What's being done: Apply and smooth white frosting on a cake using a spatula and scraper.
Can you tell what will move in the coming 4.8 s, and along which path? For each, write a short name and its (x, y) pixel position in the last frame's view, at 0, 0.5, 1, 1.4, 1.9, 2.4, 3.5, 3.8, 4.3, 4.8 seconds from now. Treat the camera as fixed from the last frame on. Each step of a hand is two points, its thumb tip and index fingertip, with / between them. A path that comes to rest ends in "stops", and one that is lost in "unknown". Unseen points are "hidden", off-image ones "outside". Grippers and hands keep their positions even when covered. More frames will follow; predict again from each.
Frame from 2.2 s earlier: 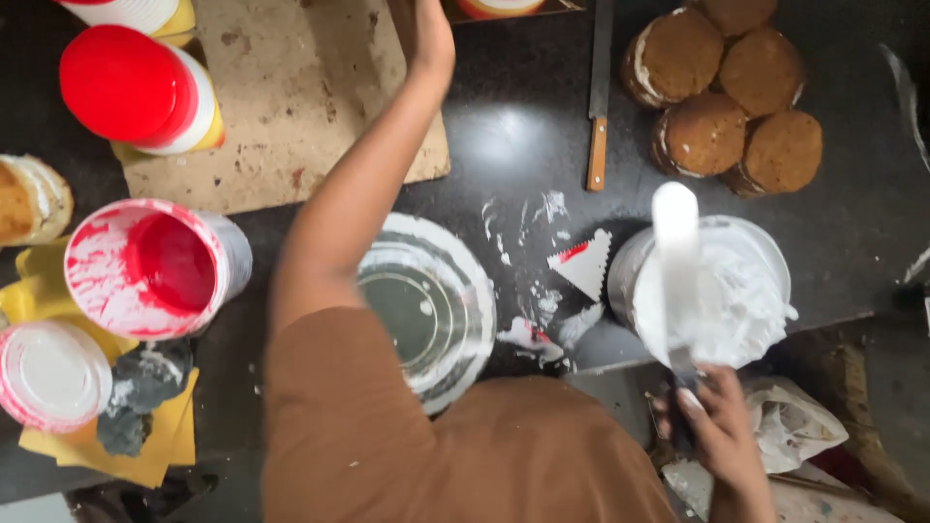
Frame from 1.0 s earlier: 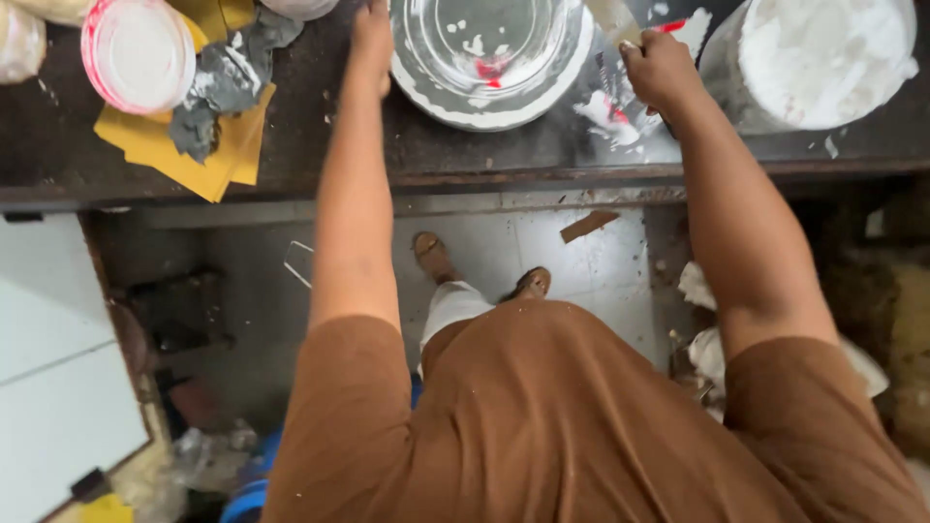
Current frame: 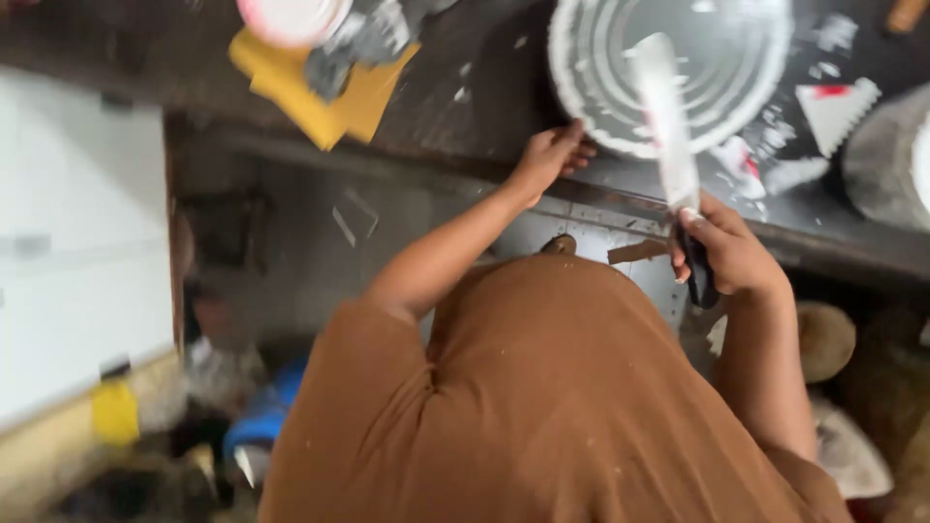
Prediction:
long metal icing spatula with black handle: (674, 167) (474, 84) outside outside outside outside outside outside outside (242, 34)
round metal cake turntable: (670, 51) (570, 41) stops
white plastic lid with red-stained rim: (294, 12) (294, 12) (294, 12) (294, 12) outside (149, 7) outside outside outside outside
plastic tub of red glaze: outside outside outside outside outside outside outside outside outside (10, 0)
left hand: (577, 118)/(588, 136) (313, 109)/(298, 106) (174, 55)/(176, 54) (169, 63)/(177, 60) (204, 10)/(193, 4) (122, 43)/(103, 35) outside outside outside (20, 51)/(36, 57)
right hand: (684, 212)/(668, 218) (492, 129)/(481, 130) (224, 20)/outside (197, 22)/outside (271, 9)/outside (325, 42)/outside (592, 69)/(635, 16) (570, 45)/outside (470, 21)/outside (261, 66)/(257, 29)

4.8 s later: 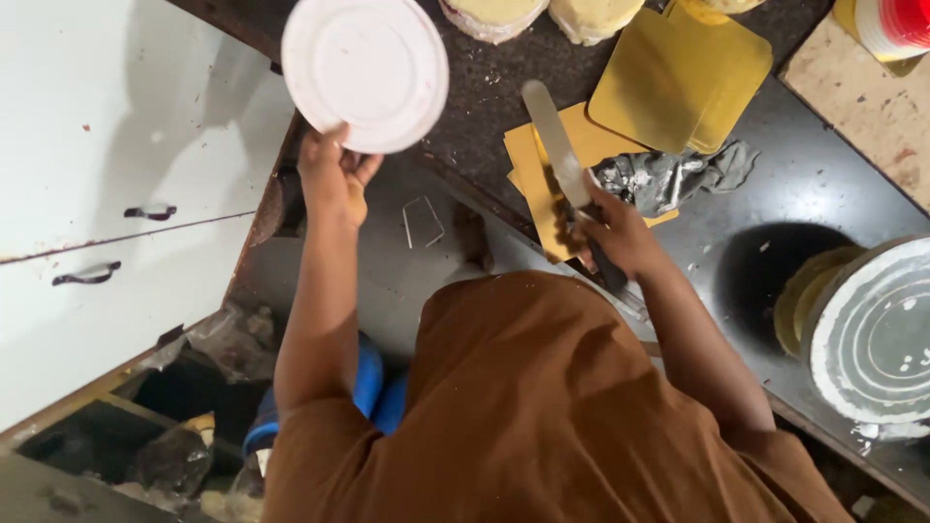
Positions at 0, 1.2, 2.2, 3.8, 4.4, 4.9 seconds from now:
long metal icing spatula with black handle: (570, 177) (597, 177) (838, 414) outside outside outside
white plastic lid with red-stained rim: (365, 68) (318, 38) (318, 38) hidden hidden hidden
plastic tub of red glaze: (369, 84) (340, 77) stops
round yellow layered sponge cake: (494, 15) (608, 29) outside outside stops
left hand: (346, 129)/(339, 120) (649, 158)/(643, 90) (873, 416)/(929, 404) unknown
right hand: (582, 222)/(584, 174) (597, 212)/(605, 168) (819, 430)/(838, 434) outside outside outside

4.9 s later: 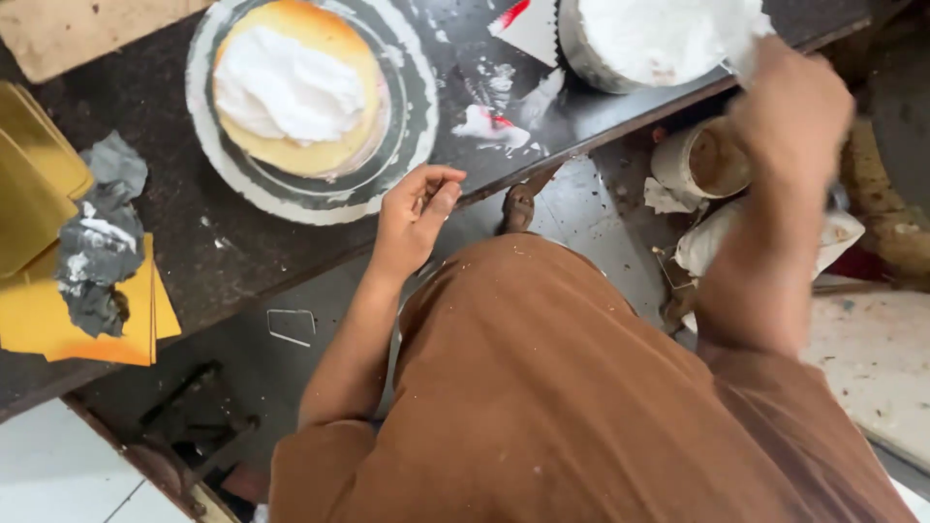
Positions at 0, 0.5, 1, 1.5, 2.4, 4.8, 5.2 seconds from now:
long metal icing spatula with black handle: (744, 61) (694, 52) (515, 42) (469, 44) (464, 45) (427, 77) (417, 106)
round metal cake turntable: (312, 102) (312, 102) (312, 102) (351, 118) (337, 124) (330, 116) (326, 118)
left hand: (451, 191)/(457, 181) (310, 193)/(296, 183) (311, 177)/(286, 163) (339, 197)/(343, 191) (333, 197)/(329, 194) (226, 126)/(239, 114) (365, 197)/(362, 187)
right hand: (770, 91)/(763, 54) (705, 77)/(688, 56) (541, 92)/(533, 70) (521, 85)/(511, 64) (505, 83)/(498, 61) (481, 101)/(474, 82) (474, 128)/(439, 100)

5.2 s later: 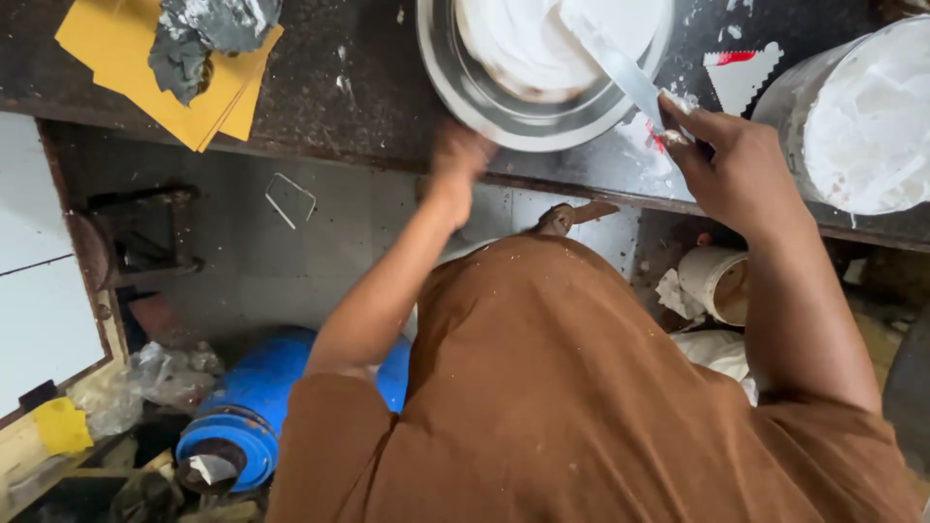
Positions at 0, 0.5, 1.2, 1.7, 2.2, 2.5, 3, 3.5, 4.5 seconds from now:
long metal icing spatula with black handle: (639, 90) (645, 80) (647, 81) (654, 76) (678, 57) (651, 68) (630, 63) (596, 105) (835, 214)
round metal cake turntable: (543, 36) (553, 42) (550, 38) (549, 31) (551, 39) (546, 32) (538, 41) (546, 43) outside
left hand: (484, 129)/(479, 118) (457, 101)/(464, 96) (514, 164)/(522, 155) (410, 55)/(401, 46) outside (528, 150)/(526, 148) (491, 137)/(455, 105) (495, 133)/(469, 112) (519, 134)/(526, 133)
right hand: (669, 144)/(664, 99) (678, 139)/(673, 92) (669, 132)/(672, 98) (666, 125)/(679, 104) (692, 108)/(706, 95) (669, 119)/(678, 82) (651, 111)/(654, 71) (623, 148)/(619, 113) (842, 231)/(846, 194)

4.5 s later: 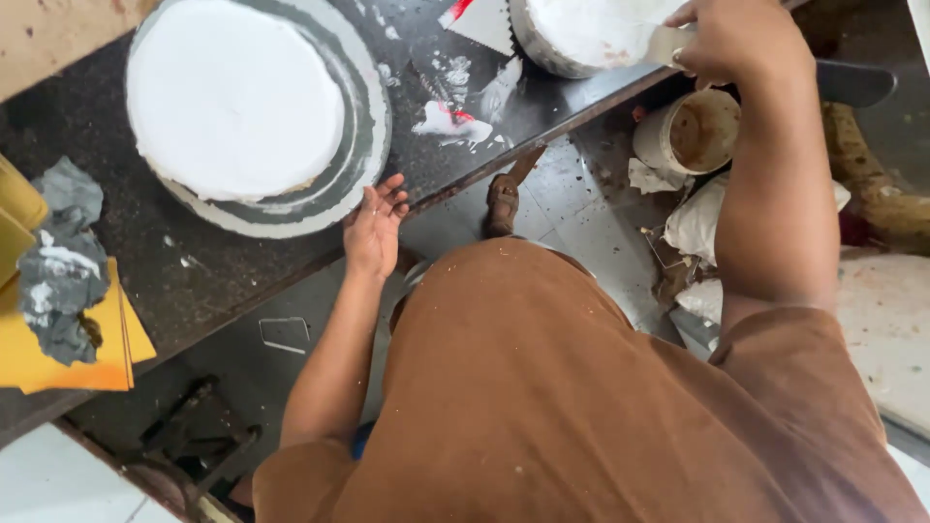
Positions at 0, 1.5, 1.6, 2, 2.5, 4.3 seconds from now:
long metal icing spatula with black handle: (676, 46) hidden (318, 137) (263, 214) (260, 212) hidden
round metal cake turntable: (262, 109) (370, 101) (372, 96) (367, 113) (363, 116) (345, 96)
left hand: (366, 192)/(375, 182) (368, 190)/(375, 175) (351, 192)/(364, 171) (360, 192)/(348, 164) (348, 186)/(350, 156) (348, 214)/(335, 195)

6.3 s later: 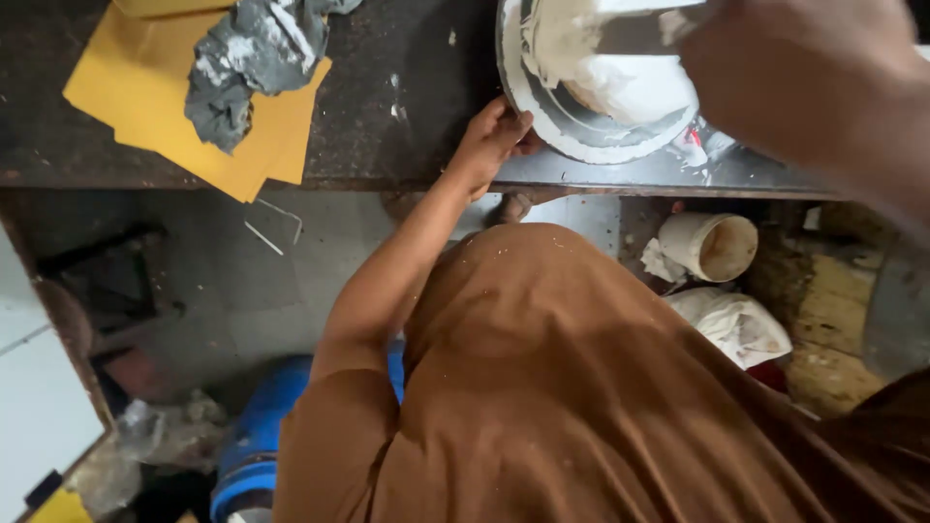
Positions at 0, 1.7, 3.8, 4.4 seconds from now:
long metal icing spatula with black handle: (647, 32) hidden (540, 103) hidden
round metal cake turntable: (603, 65) (550, 44) (585, 90) (579, 93)
left hand: (526, 116)/(532, 104) (468, 120)/(469, 97) (519, 123)/(529, 109) (520, 129)/(530, 112)
right hand: (774, 61)/(759, 65) (887, 163)/(877, 147) (712, 105)/(713, 85) unknown

